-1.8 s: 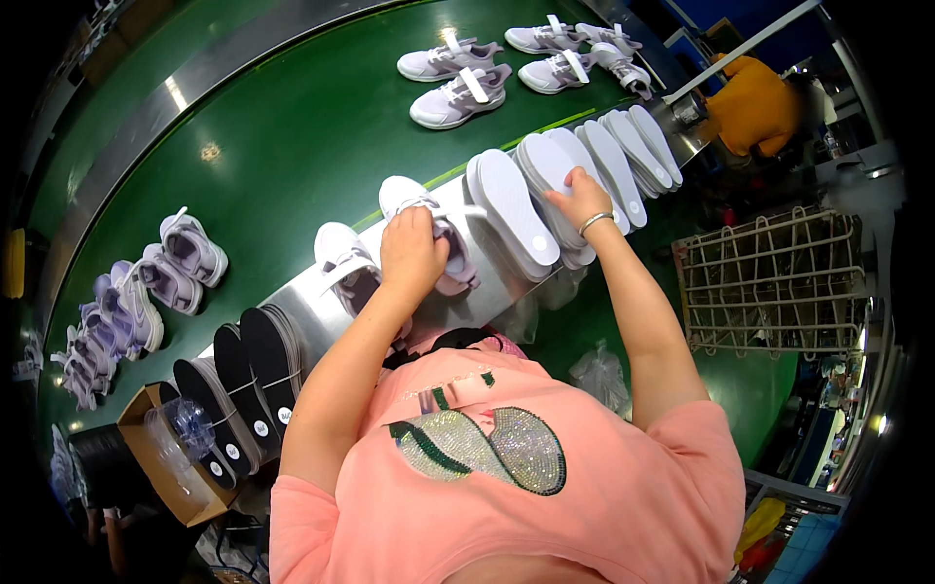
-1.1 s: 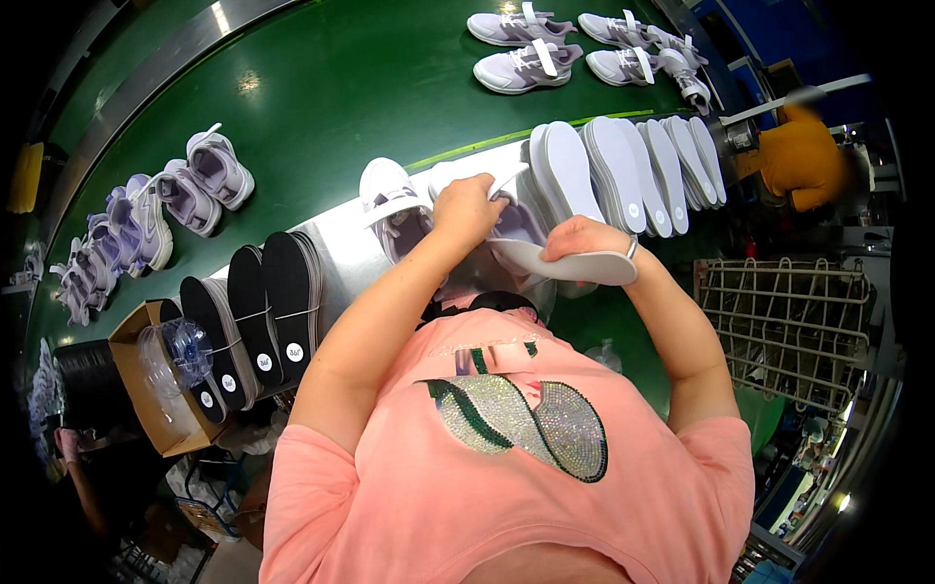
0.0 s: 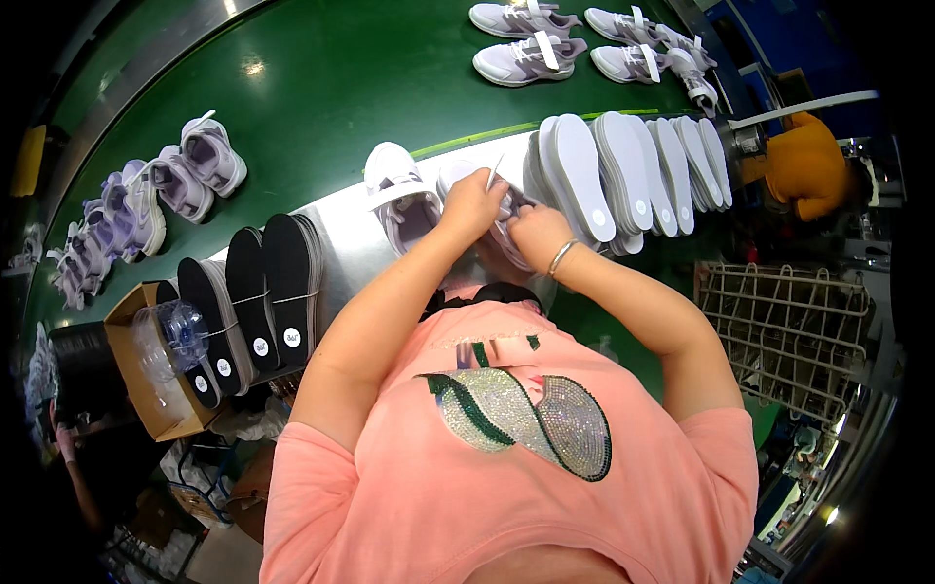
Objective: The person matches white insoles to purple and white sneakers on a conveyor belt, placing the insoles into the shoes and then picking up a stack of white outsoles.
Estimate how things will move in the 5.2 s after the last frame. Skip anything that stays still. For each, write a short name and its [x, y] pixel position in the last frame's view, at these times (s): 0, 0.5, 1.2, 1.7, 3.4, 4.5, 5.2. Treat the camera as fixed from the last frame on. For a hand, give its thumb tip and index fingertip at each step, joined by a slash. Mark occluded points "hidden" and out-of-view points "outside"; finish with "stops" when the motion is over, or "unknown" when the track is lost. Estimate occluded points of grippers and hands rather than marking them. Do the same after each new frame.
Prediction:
purple and white sneaker: [400, 197] [400, 197] [400, 197] [400, 197] [400, 197] [400, 197] [371, 128]
purple and white sneaker: [497, 219] [496, 215] [504, 213] [502, 213] [739, 279] [739, 279] [432, 144]
right hand: [522, 238]/[523, 234] [513, 233]/[514, 226] [540, 255]/[535, 245] [516, 208]/[515, 212] unknown

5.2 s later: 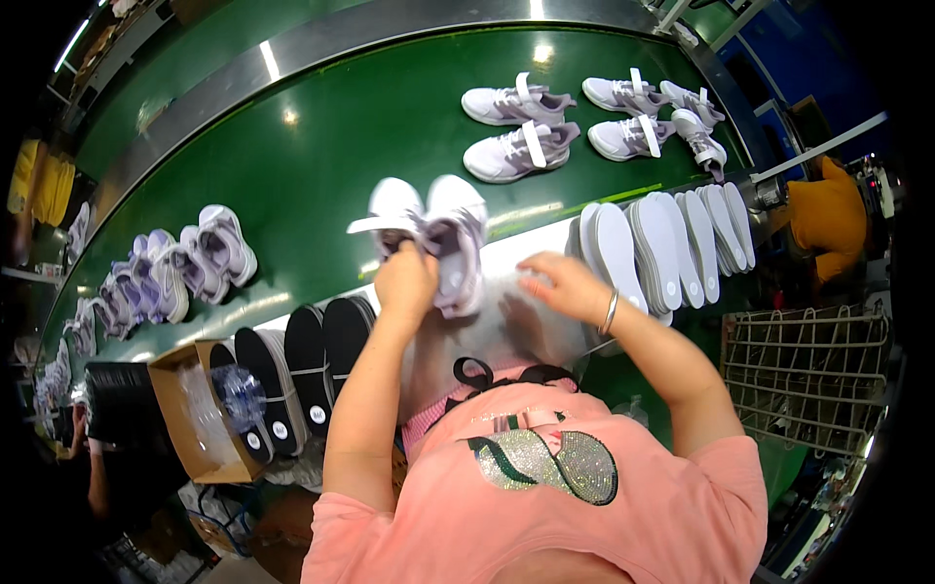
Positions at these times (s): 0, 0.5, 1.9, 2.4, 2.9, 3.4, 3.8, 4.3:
purple and white sneaker: [397, 226] [306, 221] stops
purple and white sneaker: [456, 244] [348, 202] stops
purple and white sneaker: [520, 152] [520, 156] [507, 288] [502, 288] [508, 297] stops
purple and white sneaker: [517, 104] [512, 108] [550, 248] stops
white insole: hidden hidden [615, 244] [528, 307] [540, 312] hidden hidden hidden
left hand: [429, 256]/[411, 256] [451, 270]/[433, 243] [499, 259]/[497, 254] [509, 266]/[506, 264] [509, 265]/[508, 258] stops
right hand: [526, 284]/[523, 268] [566, 140]/[555, 127] [607, 267]/[626, 254] [552, 335]/[550, 330] [568, 338]/[571, 326] [524, 312]/[527, 309] [520, 306]/[517, 296] [548, 336]/[545, 328]

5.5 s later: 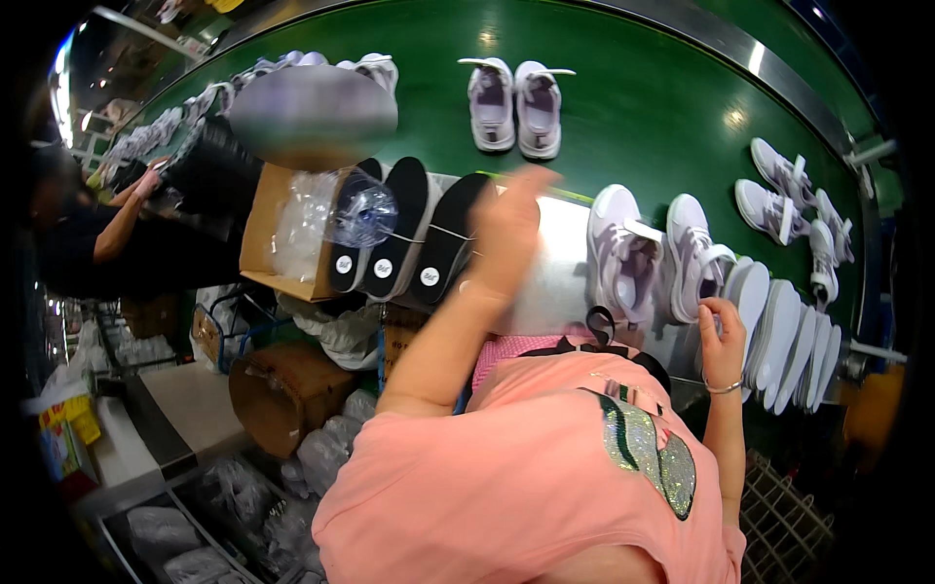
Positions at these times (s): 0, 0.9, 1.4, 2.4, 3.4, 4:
purple and white sneaker: [692, 258] [680, 280] [681, 307] [681, 307] [687, 312] [689, 305]
white insole: hidden [786, 330] [745, 369] hidden hidden hidden
left hand: [544, 188]/[548, 178] [692, 283]/[700, 259] [700, 288]/[695, 281] [704, 288]/[693, 289] [708, 288]/[699, 286] [706, 291]/[705, 290]
right hand: [701, 310]/[704, 304] [769, 328]/[785, 331] [750, 352]/[737, 363] [686, 339]/[686, 338] [689, 369]/[689, 360] [723, 324]/[715, 327]

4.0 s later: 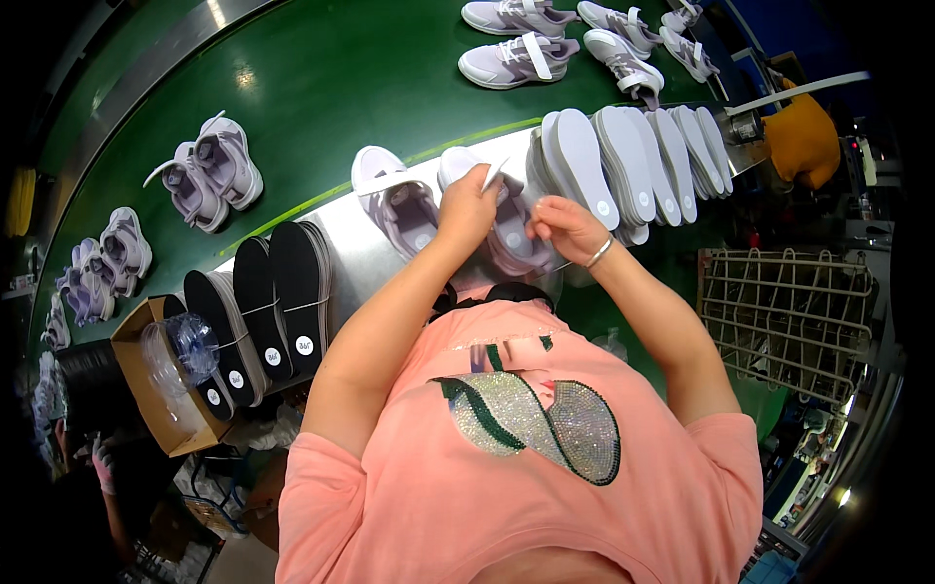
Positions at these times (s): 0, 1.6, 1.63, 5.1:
purple and white sneaker: [396, 201] [394, 192] [392, 194] [293, 132]
purple and white sneaker: [494, 212] [453, 179] [450, 181] [328, 100]
purple and white sneaker: [517, 61] [517, 61] [517, 61] [497, 176]
left hand: [500, 187]/[500, 186] [479, 221]/[438, 166] [474, 213]/[435, 162] [508, 161]/[504, 157]
right hand: [538, 209]/[533, 217] [484, 262]/[475, 238] [483, 262]/[474, 237] [660, 142]/[664, 143]

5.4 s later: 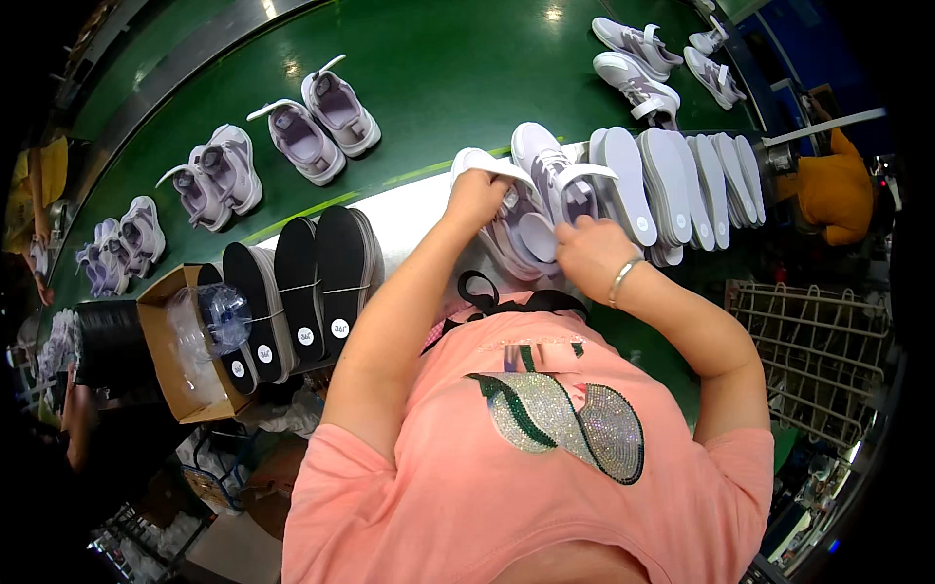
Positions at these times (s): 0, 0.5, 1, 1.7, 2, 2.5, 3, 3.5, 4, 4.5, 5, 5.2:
purple and white sneaker: [504, 213] [507, 211] [520, 215] [523, 197] [520, 198] [521, 195] [515, 197] [519, 194] stops
purple and white sneaker: [636, 88] [636, 88] [636, 88] [643, 82] [612, 69] [645, 55] [657, 58] [649, 66] [672, 77] stops
purple and white sneaker: [637, 48] [637, 48] [637, 48] [637, 48] [637, 48] [667, 62] [685, 63] [666, 83] stops
stack of white insoles: [624, 185] [624, 185] [624, 185] [624, 185] [624, 185] [624, 185] [624, 185] [624, 185] [624, 185] [628, 185] [635, 173] [633, 166]
stack of white insoles: [666, 187] [666, 187] [666, 187] [666, 187] [666, 187] [666, 187] [666, 187] [666, 187] [666, 187] [715, 164] [756, 167] [782, 167]
left hand: [506, 179]/[506, 178] [510, 183]/[512, 178] [510, 187]/[514, 180] [502, 203]/[497, 187] [490, 220]/[475, 185] [487, 223]/[480, 197] [488, 226]/[478, 204] [494, 222]/[483, 201] [520, 201]/[503, 161] [639, 193]/[622, 197] [640, 170]/[629, 176] [638, 172]/[629, 169]
right hand: [571, 263]/[575, 258] [545, 246]/[552, 241] [649, 198]/[655, 191] [671, 126]/[668, 107] [634, 96]/[630, 90] [659, 73]/[662, 72] [654, 71]/[651, 57] [648, 55]/[645, 54] [679, 78]/[675, 67] [664, 221]/[665, 209] [697, 208]/[677, 203] [719, 214]/[700, 196]

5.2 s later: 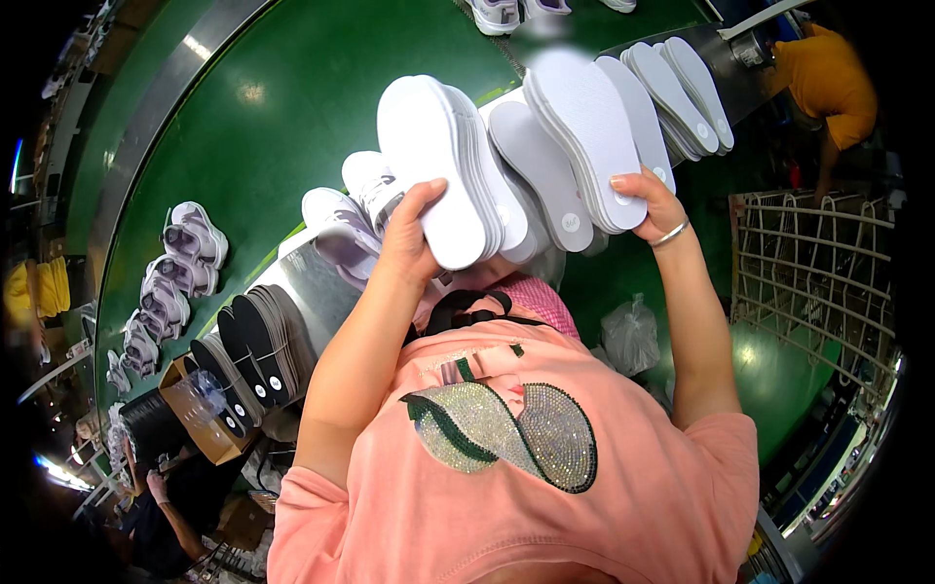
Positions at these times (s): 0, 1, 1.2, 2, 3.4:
stack of white insoles: [446, 171] [486, 171] [502, 187] [481, 213] [553, 428]
stack of white insoles: [587, 140] [540, 171] [552, 199] [483, 261] [544, 417]
left hand: [443, 183]/[459, 166] [495, 192]/[485, 150] [500, 209]/[504, 168] [472, 311]/[491, 243] [534, 447]/[574, 386]
right hand: [616, 182]/[591, 155] [556, 211]/[588, 133] [584, 221]/[545, 161] [500, 318]/[551, 208] [556, 370]/[555, 365]

